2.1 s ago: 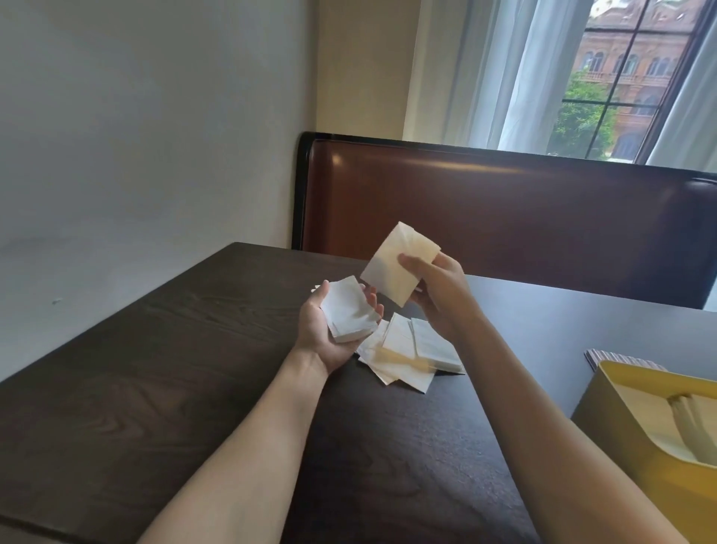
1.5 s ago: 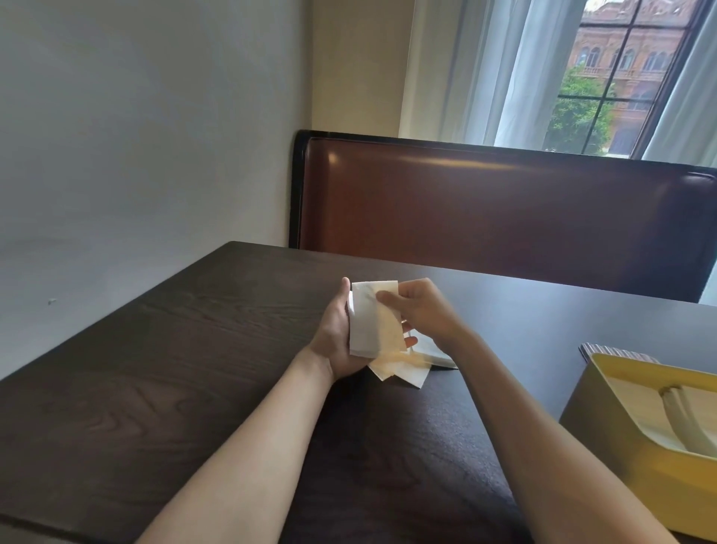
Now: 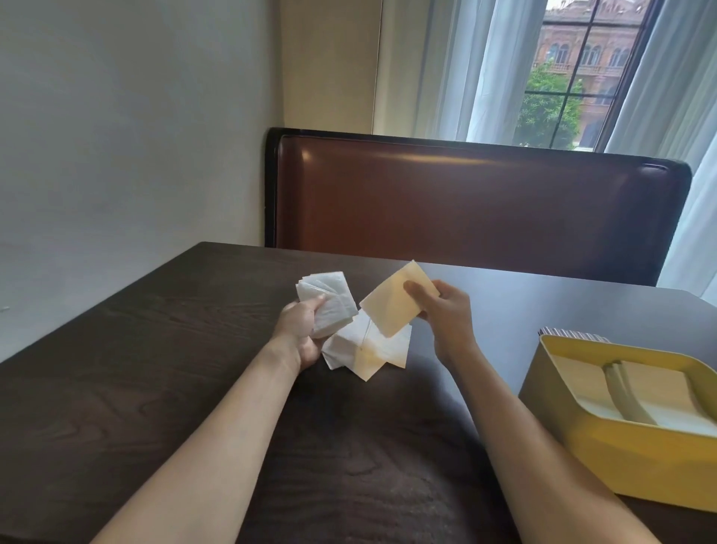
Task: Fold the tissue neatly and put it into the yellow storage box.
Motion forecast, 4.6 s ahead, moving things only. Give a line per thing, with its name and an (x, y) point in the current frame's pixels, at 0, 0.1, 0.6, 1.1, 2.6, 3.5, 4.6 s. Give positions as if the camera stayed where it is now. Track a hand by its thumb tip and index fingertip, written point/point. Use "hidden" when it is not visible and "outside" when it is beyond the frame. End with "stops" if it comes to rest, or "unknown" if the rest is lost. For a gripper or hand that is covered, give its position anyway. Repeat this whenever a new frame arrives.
stack of folded white tissues: (329, 302) (329, 305) (359, 334) (335, 310) (335, 309) (355, 334) (320, 299)
folded white tissue: (398, 298) (396, 296) (379, 319) hidden hidden hidden hidden
folded white tissue: (389, 345) (389, 345) (386, 342) (384, 339) (385, 327) (380, 313) hidden
left hand: (328, 297)/(334, 299) (324, 293)/(336, 299) (368, 298)/(392, 321) (333, 310)/(338, 307) (333, 308)/(339, 305) (363, 292)/(391, 312) (319, 301)/(321, 297)
right hand: (409, 284)/(411, 291) (407, 281)/(408, 290) (378, 303)/(379, 293) (385, 328)/(392, 324) (391, 313)/(398, 311) (381, 295)/(387, 284) (382, 294)/(375, 297)

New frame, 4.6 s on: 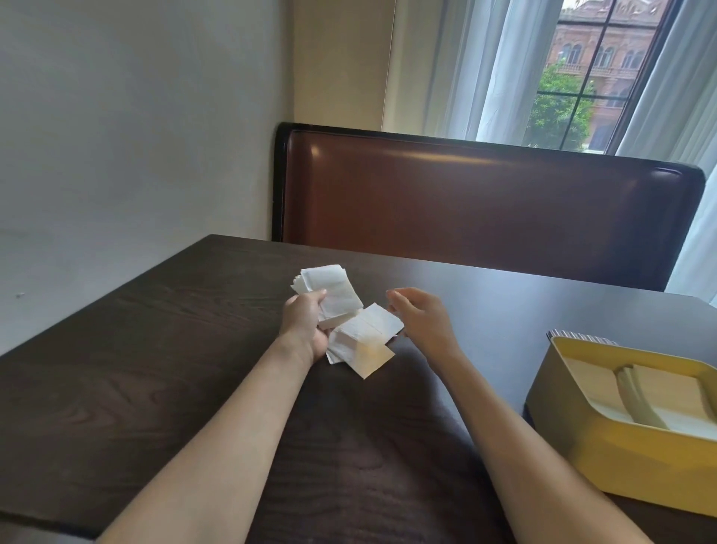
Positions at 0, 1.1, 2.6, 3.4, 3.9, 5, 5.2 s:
stack of folded white tissues: (329, 294) (343, 305) (367, 318) (353, 306) (355, 309) (322, 296) (326, 296)
folded white tissue: (372, 325) (410, 281) (407, 443) (407, 443) (415, 479) hidden hidden
folded white tissue: (365, 354) (365, 354) (365, 354) (365, 354) (365, 354) (379, 345) (381, 353)
left hand: (328, 296)/(330, 292) (332, 287)/(346, 289) (355, 279)/(387, 305) (332, 277)/(364, 288) (330, 280)/(360, 291) (317, 295)/(318, 293) (319, 297)/(321, 292)
right hand: (392, 291)/(385, 294) (422, 270)/(416, 276) (396, 291)/(386, 291) (373, 380)/(370, 377) (375, 418)/(374, 420) (376, 312)/(377, 303) (372, 321)/(367, 331)

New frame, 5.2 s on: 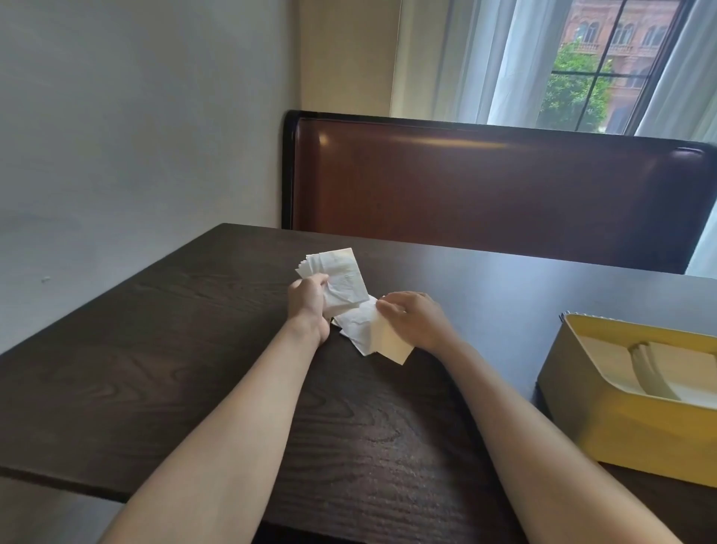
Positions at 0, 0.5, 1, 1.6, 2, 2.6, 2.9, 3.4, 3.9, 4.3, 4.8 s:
stack of folded white tissues: (336, 279) (340, 280) (354, 285) (363, 282) (351, 274) (373, 294) (382, 302) (349, 283) (385, 303) (355, 278) (348, 280)
folded white tissue: (392, 334) (400, 310) (424, 307) (425, 278) (411, 317) (418, 272) (396, 300) hidden hidden hidden hidden
folded white tissue: hidden hidden (400, 328) (400, 328) (400, 328) (400, 328) (401, 323) (403, 316) (406, 291) hidden hidden
folded white tissue: hidden hidden hidden hidden hidden hidden hidden hidden (405, 328) (405, 328) (424, 293)
left hand: (330, 280)/(331, 275) (333, 281)/(335, 274) (342, 272)/(354, 268) (344, 261)/(361, 263) (334, 258)/(346, 257) (357, 265)/(387, 276) (386, 283)/(401, 289) (346, 277)/(347, 276) (372, 264)/(409, 283) (357, 281)/(358, 276) (348, 280)/(348, 276)
right hand: (382, 302)/(377, 313) (399, 298)/(408, 301) (429, 290)/(426, 291) (439, 263)/(445, 245) (416, 293)/(415, 291) (437, 258)/(440, 243) (416, 279)/(423, 265) (419, 306)/(422, 308) (414, 276)/(412, 282) (422, 291)/(423, 290) (430, 288)/(429, 299)

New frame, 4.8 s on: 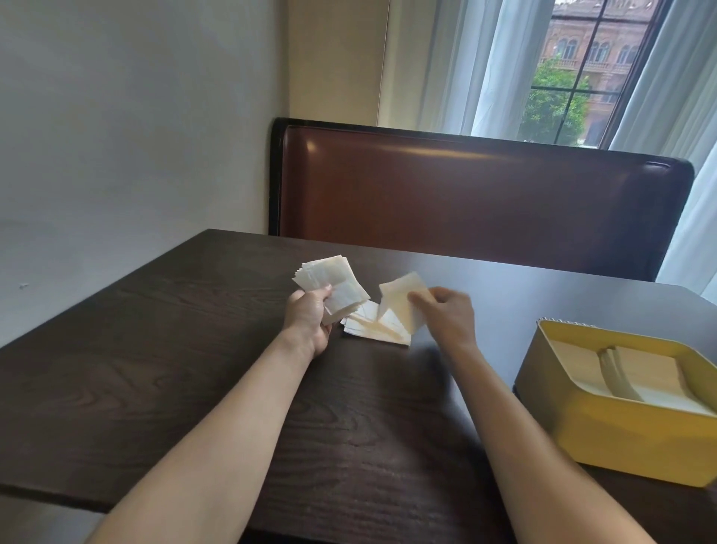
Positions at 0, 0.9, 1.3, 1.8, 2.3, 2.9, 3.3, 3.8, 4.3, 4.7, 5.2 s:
stack of folded white tissues: (334, 287) (333, 280) (329, 283) (338, 286) (352, 291) (349, 284) (339, 286) (354, 292) (370, 303) (340, 286) (342, 287)
folded white tissue: (404, 301) (337, 277) hidden hidden hidden hidden hidden hidden hidden hidden hidden
folded white tissue: (379, 322) (379, 322) (369, 317) (381, 333) (425, 282) (355, 280) hidden hidden hidden hidden hidden
folded white tissue: hidden hidden hidden hidden (391, 339) (391, 339) (396, 337) (414, 290) (383, 302) hidden hidden
folded white tissue: hidden hidden hidden hidden hidden hidden hidden (399, 343) (399, 343) (395, 337) (414, 283)
left hand: (333, 287)/(333, 283) (328, 279)/(330, 277) (323, 278)/(324, 279) (334, 281)/(334, 280) (347, 288)/(352, 284) (346, 287)/(345, 281) (336, 286)/(334, 282) (351, 292)/(353, 287) (375, 294)/(377, 295) (337, 290)/(335, 285) (341, 290)/(339, 288)
right hand: (413, 295)/(412, 306) (421, 291)/(414, 293) (376, 301)/(363, 296) (379, 321)/(391, 319) (442, 271)/(434, 278) (398, 291)/(399, 302) (391, 324)/(401, 325) (412, 279)/(422, 265) (392, 286)/(394, 276) (387, 326)/(407, 325) (423, 278)/(417, 288)

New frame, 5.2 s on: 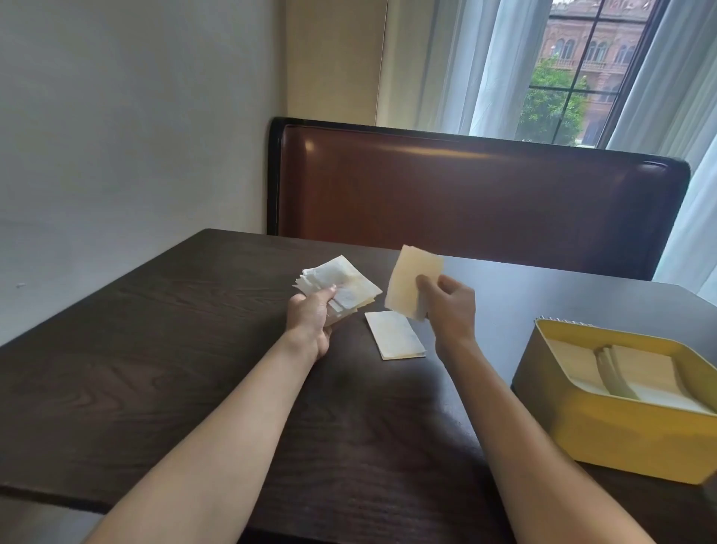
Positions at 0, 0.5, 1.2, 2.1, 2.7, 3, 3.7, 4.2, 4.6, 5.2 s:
stack of folded white tissues: (341, 287) (370, 300) (337, 285) (374, 306) (361, 293) (356, 294) (335, 291) (324, 286) (355, 299) (385, 314)
folded white tissue: (412, 283) (381, 300) hidden hidden hidden hidden hidden hidden hidden hidden
folded white tissue: (395, 334) (395, 334) (398, 322) (404, 305) (376, 295) hidden hidden hidden hidden hidden
folded white tissue: hidden hidden hidden (397, 340) (397, 340) (397, 340) (365, 344) (366, 324) (400, 289) (388, 312)
left hand: (339, 290)/(337, 288) (375, 296)/(371, 296) (336, 288)/(331, 286) (369, 283)/(387, 293) (368, 296)/(363, 289) (361, 290)/(359, 292) (338, 283)/(334, 284) (329, 284)/(325, 283) (356, 289)/(359, 290) (368, 276)/(404, 296)
right hand: (421, 278)/(416, 288) (398, 287)/(389, 299) (396, 304)/(403, 309) (415, 283)/(416, 278) (388, 294)/(397, 286) (398, 285)/(399, 310) (386, 328)/(394, 313) (385, 309)/(387, 317) (409, 267)/(402, 254) (397, 282)/(402, 267)

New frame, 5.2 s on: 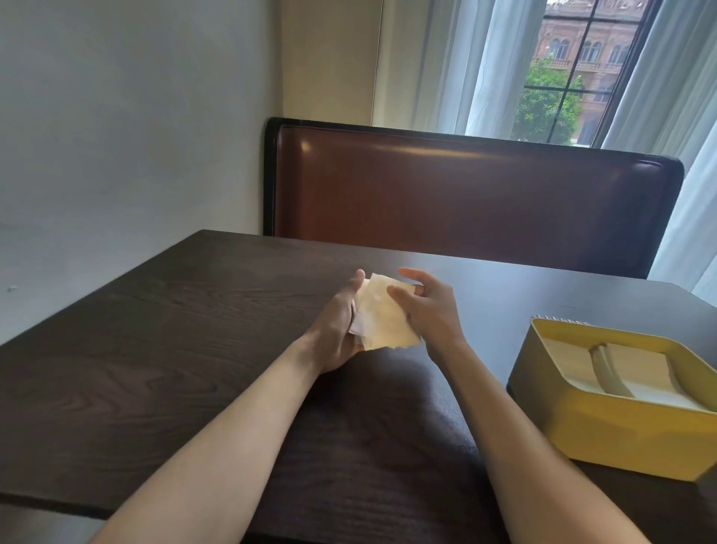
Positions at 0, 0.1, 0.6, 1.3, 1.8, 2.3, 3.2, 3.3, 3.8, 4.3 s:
stack of folded white tissues: (381, 314) (383, 311) (377, 286) (377, 306) (377, 316) (383, 329) (390, 321) (389, 318) (389, 333) (402, 320)
left hand: (364, 276)/(400, 296) (379, 292)/(395, 301) (374, 282)/(357, 267) (365, 276)/(356, 280) (349, 280)/(347, 280) (358, 276)/(368, 290) (371, 282)/(374, 284) (368, 274)/(373, 277) (368, 286)/(379, 292) (402, 321)/(395, 291)
right hand: (393, 282)/(398, 267) (398, 278)/(403, 264) (385, 297)/(389, 282) (389, 283)/(398, 278) (400, 284)/(396, 286) (419, 274)/(396, 297) (408, 284)/(403, 289) (407, 276)/(398, 285) (416, 280)/(399, 298) (450, 266)/(426, 286)

